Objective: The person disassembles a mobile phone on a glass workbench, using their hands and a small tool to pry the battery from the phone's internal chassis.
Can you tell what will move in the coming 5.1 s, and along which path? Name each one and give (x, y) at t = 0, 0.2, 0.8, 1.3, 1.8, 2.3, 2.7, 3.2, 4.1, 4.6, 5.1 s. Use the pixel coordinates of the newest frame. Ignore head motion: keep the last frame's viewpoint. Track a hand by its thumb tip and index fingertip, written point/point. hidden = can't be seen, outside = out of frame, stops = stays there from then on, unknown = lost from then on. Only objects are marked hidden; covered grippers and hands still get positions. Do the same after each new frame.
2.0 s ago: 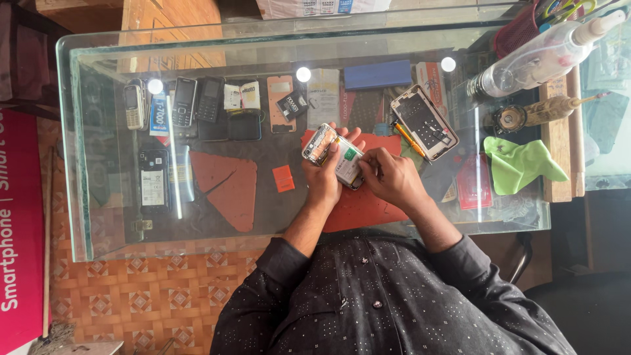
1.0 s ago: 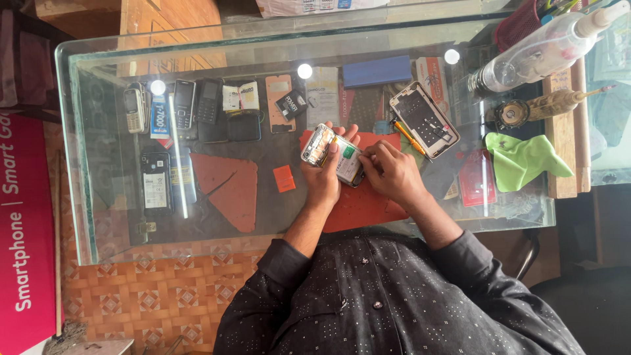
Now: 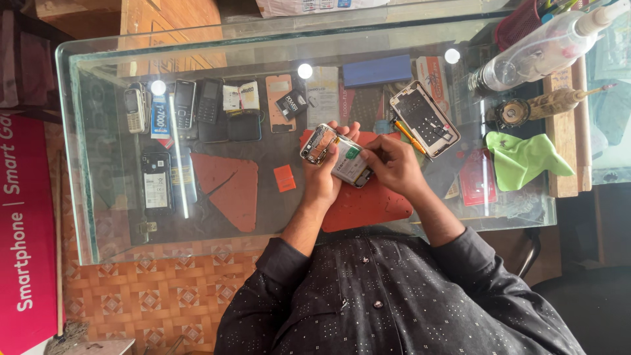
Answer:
opened smartphone chassis: (337, 156) (353, 162) (356, 154) (359, 154) (358, 154) (362, 152) (362, 151) (362, 150) (362, 149) (363, 147) (360, 152)
silver phone battery with yellow edges: (346, 162) (358, 163) (358, 149) (362, 146) (362, 144) (365, 142) (365, 143) (366, 142) (367, 142) (367, 141) (363, 144)
left hand: (335, 144)/(334, 121) (282, 148)/(326, 144) (338, 152)/(350, 146) (345, 154)/(355, 145) (347, 154)/(358, 145) (349, 153)/(359, 147) (347, 151)/(360, 151) (349, 150)/(354, 161) (360, 141)/(354, 136) (359, 136)/(351, 137) (354, 150)/(335, 138)
right hand: (362, 153)/(366, 153) (376, 142)/(378, 148) (353, 160)/(362, 150) (355, 153)/(364, 152) (359, 157)/(367, 155) (357, 154)/(362, 158) (360, 148)/(361, 164) (360, 150)/(359, 166) (362, 148)/(358, 161) stops

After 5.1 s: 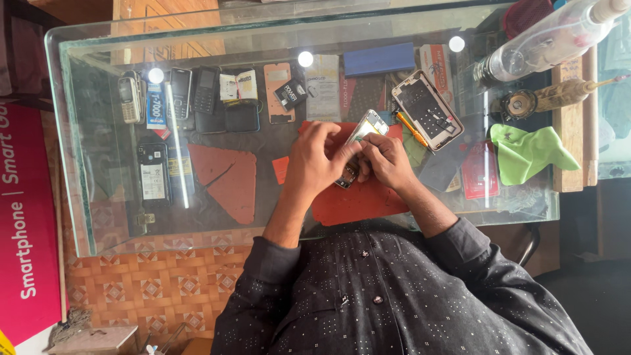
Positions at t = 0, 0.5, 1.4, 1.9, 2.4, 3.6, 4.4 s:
left hand: (354, 145)/(335, 132) (347, 137)/(344, 153) stops
right hand: (364, 143)/(359, 156) (363, 140)/(362, 154) (364, 143)/(369, 163) (365, 144)/(370, 164) (365, 146)/(372, 165) (367, 148)/(374, 167) (369, 149)/(375, 169)

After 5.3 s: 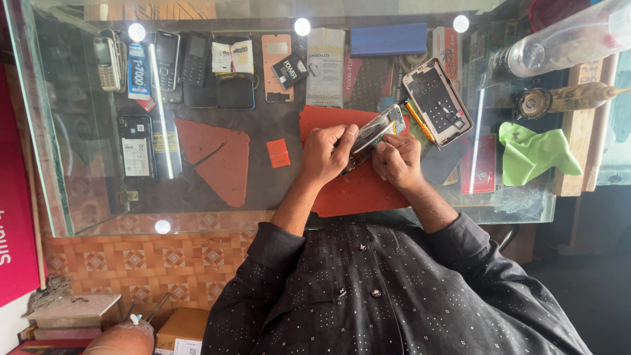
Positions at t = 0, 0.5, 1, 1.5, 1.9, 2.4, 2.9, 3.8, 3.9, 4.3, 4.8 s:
left hand: (355, 126)/(349, 145) (355, 125)/(347, 147) (355, 125)/(345, 147) (354, 125)/(349, 145) (354, 123)/(347, 144) (353, 123)/(348, 145) (351, 124)/(345, 144) (370, 160)/(366, 127) (369, 160)/(366, 126) (365, 162)/(368, 126) (364, 158)/(369, 125)
right hand: (382, 143)/(389, 163) (384, 143)/(389, 163) (383, 143)/(391, 164) (385, 145)/(393, 164) (385, 145)/(395, 166) (387, 147)/(396, 166) (389, 148)/(398, 167) (380, 141)/(384, 122) (377, 142)/(376, 125) (382, 139)/(378, 131) (380, 136)/(384, 124)

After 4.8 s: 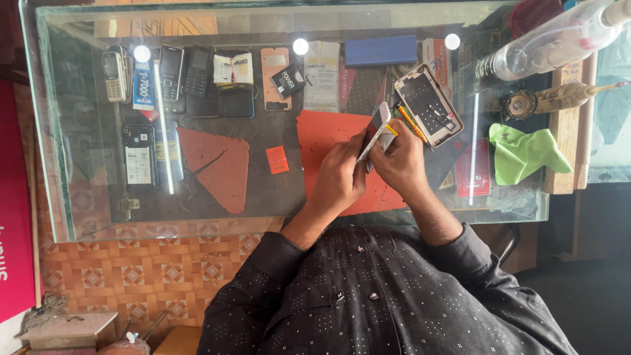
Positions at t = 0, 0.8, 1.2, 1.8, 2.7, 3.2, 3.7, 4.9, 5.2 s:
opened smartphone chassis: (372, 139) (368, 139) (352, 136) (359, 153) (339, 146) (338, 158) (339, 156) (346, 157) (346, 157)
silver phone battery with yellow edges: (382, 143) (381, 143) (385, 144) (387, 160) (450, 184) (416, 141) (389, 151) (388, 156) (383, 155)
left hand: (360, 160)/(363, 128) (363, 154)/(364, 131) (341, 142)/(353, 145) (345, 151)/(358, 151) (323, 150)/(341, 150) (343, 145)/(340, 132) (347, 133)/(340, 133) (358, 151)/(374, 134) (368, 163)/(366, 149)
right hand: (375, 139)/(378, 128) (376, 137)/(375, 128) (386, 140)/(381, 129) (399, 152)/(382, 142) (460, 181)/(444, 176) (415, 139)/(422, 123) (386, 145)/(390, 134) (389, 162)/(390, 167) (407, 161)/(411, 129)

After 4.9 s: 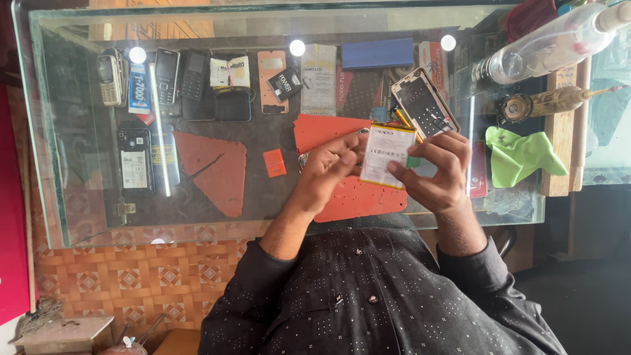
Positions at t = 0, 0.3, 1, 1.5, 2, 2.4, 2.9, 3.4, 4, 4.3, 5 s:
silver phone battery with yellow edges: (387, 156) (382, 155) (389, 150) (391, 149) (438, 144) (471, 145) (448, 187) (444, 195) (452, 189) (445, 180) (481, 182)
left hand: (357, 151)/(373, 134) (367, 163)/(365, 149) (371, 153)/(372, 139) (375, 138)/(382, 139) (436, 152)/(433, 144) (474, 153)/(465, 146) (429, 176)/(430, 188) (439, 187)/(436, 189) (447, 181)/(443, 178) (451, 191)/(440, 199) (458, 185)/(475, 163)
right hand: (388, 162)/(389, 168) (406, 161)/(410, 129) (400, 161)/(399, 150) (404, 152)/(397, 142) (446, 154)/(437, 142) (468, 153)/(467, 150) (465, 193)/(454, 183) (459, 200)/(454, 188) (470, 174)/(463, 177) (467, 174)/(453, 168) (470, 176)/(485, 166)

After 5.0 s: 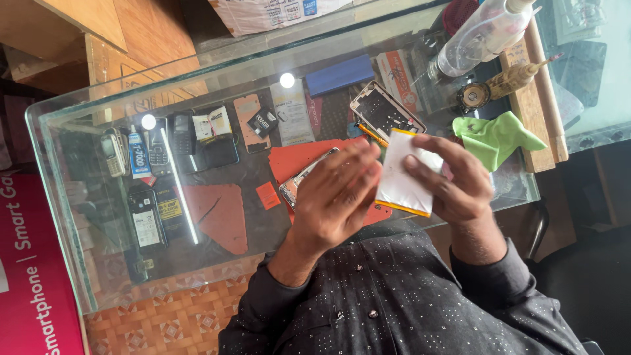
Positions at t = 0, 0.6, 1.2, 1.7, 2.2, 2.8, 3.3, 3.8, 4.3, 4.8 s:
silver phone battery with yellow edges: (409, 173) (424, 186) (383, 173) (389, 175) (390, 192) (376, 175) (383, 157) (396, 156) (384, 165) (381, 162)
left hand: (380, 181)/(378, 158) (390, 219)/(386, 210) (369, 176)/(372, 176) (370, 192)/(373, 185) (386, 195)/(386, 200) (356, 166)/(358, 183) (361, 169)/(369, 162) (380, 178)/(372, 180) (369, 156)/(375, 154) (364, 156)/(373, 153)
right hand: (401, 168)/(405, 157) (418, 178)/(424, 169) (396, 182)/(389, 170) (403, 181)/(389, 172) (396, 181)/(394, 180) (390, 188)/(383, 190) (396, 175)/(387, 164) (398, 168)/(393, 163) (396, 181)/(388, 183) (395, 178)/(384, 175)

